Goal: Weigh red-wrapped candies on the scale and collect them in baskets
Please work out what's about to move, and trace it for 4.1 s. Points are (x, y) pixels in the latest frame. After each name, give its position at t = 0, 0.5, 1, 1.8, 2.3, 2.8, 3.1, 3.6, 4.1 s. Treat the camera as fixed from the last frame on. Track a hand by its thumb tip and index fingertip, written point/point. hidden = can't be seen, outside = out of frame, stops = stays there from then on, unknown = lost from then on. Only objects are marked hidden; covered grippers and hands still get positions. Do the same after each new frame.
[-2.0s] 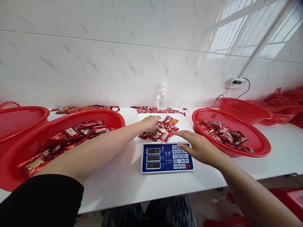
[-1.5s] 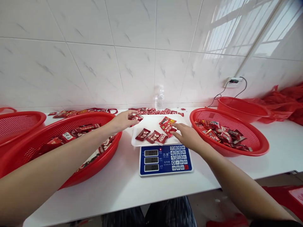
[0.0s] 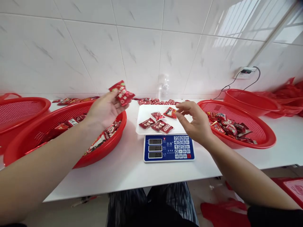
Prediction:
dark red candy packet: (118, 89) (115, 97) (123, 103) (125, 106) (128, 108) (140, 110) (151, 116) stops
red patterned candy packet: (125, 97) (121, 104) (125, 112) (125, 116) (127, 117) (137, 120) (144, 118) (154, 116) (163, 114)
maroon candy packet with white logo: (147, 124) (147, 124) (147, 124) (147, 124) (144, 124) (161, 103) (173, 106) (163, 111) (143, 105)
maroon candy packet with white lettering: (167, 128) (167, 128) (164, 129) hidden hidden (173, 125) stops
left hand: (118, 90)/(122, 90) (115, 97)/(119, 95) (122, 103)/(126, 104) (124, 106)/(128, 107) (128, 107)/(130, 109) (141, 114)/(142, 112) (151, 113)/(146, 102) (165, 113)/(169, 115) (142, 100)/(145, 100)
right hand: (179, 114)/(176, 108) (169, 127)/(165, 122) (165, 135)/(162, 129) (153, 117)/(157, 115) (151, 124)/(146, 119) (162, 105)/(158, 104) (174, 110)/(170, 107) (165, 117)/(161, 103) (174, 129)/(168, 120)

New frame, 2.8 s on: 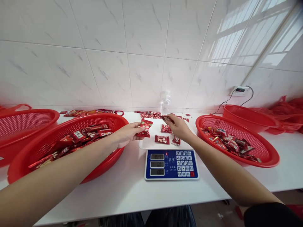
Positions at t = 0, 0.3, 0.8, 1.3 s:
dark red candy packet: (146, 124) (156, 129) stops
red patterned candy packet: (143, 133) (149, 132) (158, 130) (168, 129)
maroon candy packet with white logo: (166, 118) (177, 121) (168, 126) (149, 120)
left hand: (147, 128)/(148, 126) (156, 127)/(151, 116) (170, 129)/(174, 131) (148, 116)/(152, 116)
right hand: (167, 120)/(163, 119) (178, 125)/(174, 122) (170, 132)/(166, 118) (179, 143)/(172, 135)

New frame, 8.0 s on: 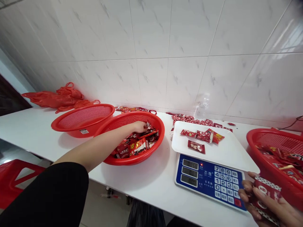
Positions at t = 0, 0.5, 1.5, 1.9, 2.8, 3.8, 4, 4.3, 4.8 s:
maroon candy packet with white logo: (266, 191) (273, 192) (253, 196) (210, 183) (175, 142) stops
maroon candy packet with white lettering: (265, 213) (270, 207) hidden hidden (179, 147) stops
maroon candy packet with cream print: (196, 147) (196, 147) (196, 147) (196, 147) (193, 137) hidden hidden hidden hidden
red and yellow candy packet: (215, 137) (215, 137) (215, 137) (215, 137) (215, 137) (215, 137) (215, 137) (206, 122) hidden
small red and white candy: hidden hidden hidden hidden hidden (191, 121) (191, 121) (189, 122) (186, 129)
small orange-red candy: hidden (175, 120) (182, 132) (182, 132) (182, 132) (182, 132) (182, 132) (182, 132) (188, 135)
left hand: (146, 130)/(146, 128) (177, 124)/(175, 121) (206, 195)/(212, 181) (219, 200)/(222, 186) (181, 151)/(183, 150) (181, 149)/(182, 148) (180, 149)/(181, 147) (180, 150)/(180, 148) (181, 152)/(182, 150)
right hand: (255, 194)/(251, 177) (263, 186)/(257, 172) (239, 193)/(235, 176) (209, 195)/(201, 163) (190, 138)/(190, 130) (254, 135)/(257, 126) (213, 131)/(215, 121) (182, 127)/(185, 118) (185, 136)/(182, 130)

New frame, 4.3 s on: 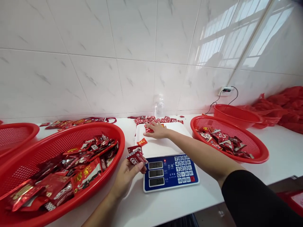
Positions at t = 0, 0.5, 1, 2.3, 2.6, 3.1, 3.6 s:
maroon candy packet with white logo: (135, 155) (137, 157) (137, 155) (140, 158) (143, 158) (158, 147) (156, 144)
maroon candy packet with white lettering: (141, 159) (142, 161) (142, 160) (145, 163) (147, 163) (166, 148) (170, 144)
small red and white candy: (149, 129) (146, 137) (154, 138) hidden hidden hidden hidden
small orange-red candy: (142, 143) (149, 143) (157, 143) hidden hidden hidden hidden
left hand: (142, 163)/(143, 160) (144, 166)/(145, 162) (145, 164)/(146, 161) (147, 165)/(148, 163) (151, 166)/(150, 163) (165, 155)/(162, 146) (155, 141)/(154, 135)
right hand: (144, 136)/(146, 125) (148, 144)/(145, 138) (157, 148)/(152, 140) (207, 132)/(208, 125) (191, 143)/(189, 132) (165, 153)/(165, 136) (172, 143)/(170, 134)

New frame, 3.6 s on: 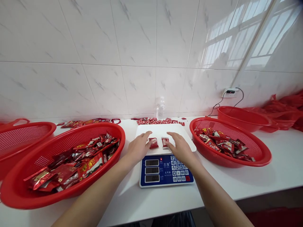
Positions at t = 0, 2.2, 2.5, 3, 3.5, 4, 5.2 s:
left hand: (152, 140)/(152, 134) (104, 174)/(117, 151) (103, 155)/(109, 146) unknown
right hand: (168, 142)/(166, 134) (172, 189)/(171, 184) (171, 190)/(169, 185) (172, 192)/(169, 186) (166, 195)/(162, 190) (170, 193)/(166, 187) (177, 139)/(176, 135)

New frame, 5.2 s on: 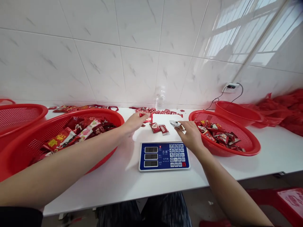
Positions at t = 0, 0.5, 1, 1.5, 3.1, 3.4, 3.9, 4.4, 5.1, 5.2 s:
small bright red candy: (147, 118) (149, 120) (145, 118) (147, 121) (155, 133) stops
red candy with gold print: hidden hidden hidden hidden hidden hidden hidden (111, 123) (147, 126) (147, 126)
left hand: (152, 114)/(151, 118) (151, 116)/(149, 117) (147, 113)/(145, 115) (148, 117)/(145, 118) (95, 147)/(102, 139) (95, 151)/(103, 137) (96, 141)/(94, 143) (108, 122)/(103, 128) (137, 111)/(136, 110) (128, 116)/(128, 114)
right hand: (177, 128)/(176, 124) (179, 126)/(177, 123) (191, 119)/(189, 110) (199, 121)/(197, 115) (192, 131)/(188, 124) (189, 134)/(187, 127) (185, 137)/(182, 130) (184, 136)/(181, 130) (203, 138)/(200, 131) (206, 139)/(203, 132)

